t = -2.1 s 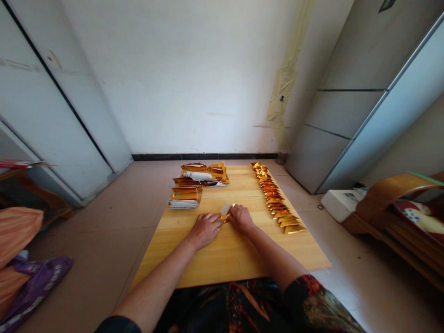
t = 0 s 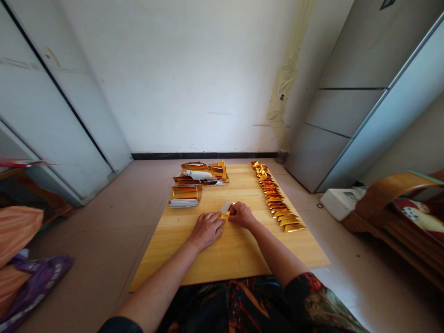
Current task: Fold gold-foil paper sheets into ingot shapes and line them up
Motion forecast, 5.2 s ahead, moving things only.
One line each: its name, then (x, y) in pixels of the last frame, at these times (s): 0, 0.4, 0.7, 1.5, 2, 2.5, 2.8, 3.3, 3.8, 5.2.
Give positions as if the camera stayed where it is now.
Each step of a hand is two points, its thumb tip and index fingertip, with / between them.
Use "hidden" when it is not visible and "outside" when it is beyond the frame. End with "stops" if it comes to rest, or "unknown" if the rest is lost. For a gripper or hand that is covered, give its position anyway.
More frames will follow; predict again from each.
left hand: (220, 229)/(226, 221) (220, 229)/(226, 221) (221, 229)/(226, 221) (217, 216)/(221, 219) (216, 218)/(219, 218) (218, 223)/(220, 217) stops
right hand: (230, 218)/(231, 215) (236, 216)/(231, 214) (230, 215)/(231, 213) (232, 222)/(231, 222) (230, 226)/(227, 225) (228, 224)/(229, 226) (227, 222)/(229, 223) (231, 219)/(230, 220) (231, 216)/(231, 217) (231, 213)/(231, 214)

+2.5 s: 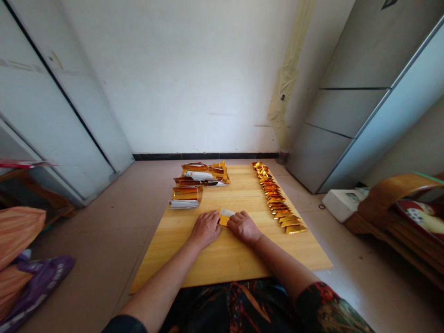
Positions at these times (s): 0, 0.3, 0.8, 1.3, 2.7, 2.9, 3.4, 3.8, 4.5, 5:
right hand: (229, 225)/(230, 227) (229, 224)/(230, 224) (232, 220)/(231, 222) (232, 217)/(232, 218) (232, 214)/(232, 216) (235, 215)/(232, 215) (234, 213)/(228, 212) (231, 216)/(226, 217) (230, 219)/(227, 216) (230, 219)/(225, 220)

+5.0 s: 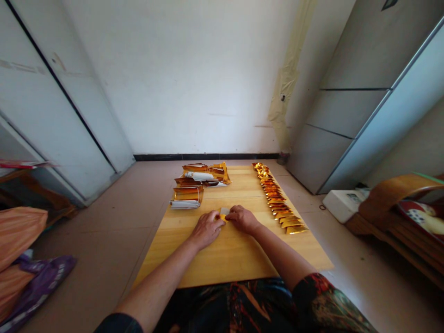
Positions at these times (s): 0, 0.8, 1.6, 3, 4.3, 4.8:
right hand: (231, 219)/(226, 220) (234, 224)/(226, 222) (229, 225)/(226, 217) (229, 233)/(225, 219) (228, 242)/(226, 225) (229, 231)/(229, 225)

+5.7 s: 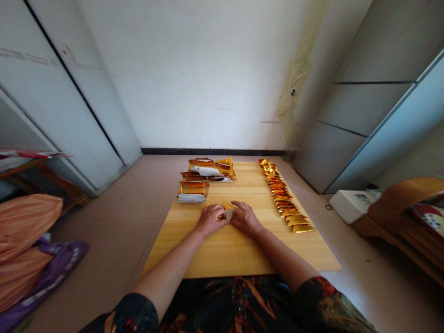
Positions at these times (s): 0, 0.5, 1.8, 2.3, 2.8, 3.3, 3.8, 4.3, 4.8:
left hand: (226, 221)/(225, 219) (225, 221)/(225, 219) (223, 222)/(227, 218) (223, 223)/(227, 220) (223, 223)/(229, 221) (227, 218)/(234, 218) (221, 218)/(228, 216) (225, 218)/(228, 217) (226, 216)/(224, 218)
right hand: (231, 222)/(231, 218) (230, 219)/(229, 218) (228, 216)/(229, 218) (234, 215)/(231, 214) (238, 212)/(234, 209) (236, 219)/(234, 220) (233, 220)/(233, 223) stops

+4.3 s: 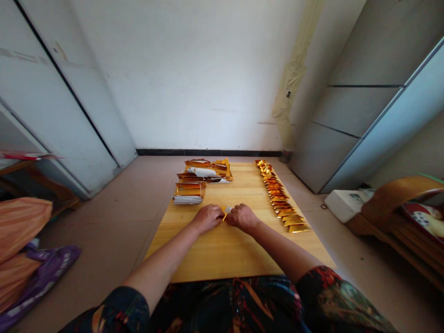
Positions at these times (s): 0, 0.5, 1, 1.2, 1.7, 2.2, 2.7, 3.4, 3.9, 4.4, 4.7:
left hand: (222, 219)/(225, 218) (223, 217)/(221, 219) (221, 215)/(225, 215) (221, 214)/(226, 215) (220, 213)/(226, 212) (220, 210)/(225, 209) (220, 210)/(225, 209) (221, 210)/(225, 209) (221, 212)/(223, 210) (220, 215)/(226, 209) (222, 214)/(226, 213)
right hand: (228, 219)/(231, 220) (227, 220)/(230, 222) (233, 217)/(233, 220) (238, 215)/(238, 218) (240, 214)/(240, 215) (241, 215)/(240, 217) (243, 215)/(242, 219) (242, 214)/(242, 214) (241, 213)/(242, 210) stops

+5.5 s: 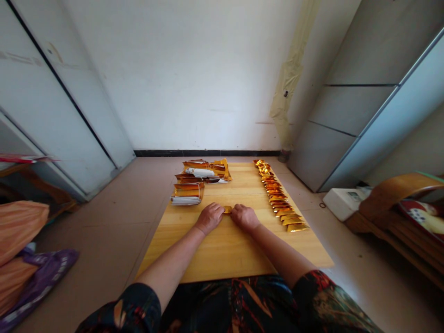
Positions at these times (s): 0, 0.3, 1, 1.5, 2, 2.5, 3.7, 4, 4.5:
left hand: (221, 211)/(222, 216) (222, 211)/(221, 216) (220, 211)/(222, 215) (221, 208)/(225, 206) (224, 208)/(226, 204) (226, 210)/(227, 210) (222, 212)/(226, 217) stops

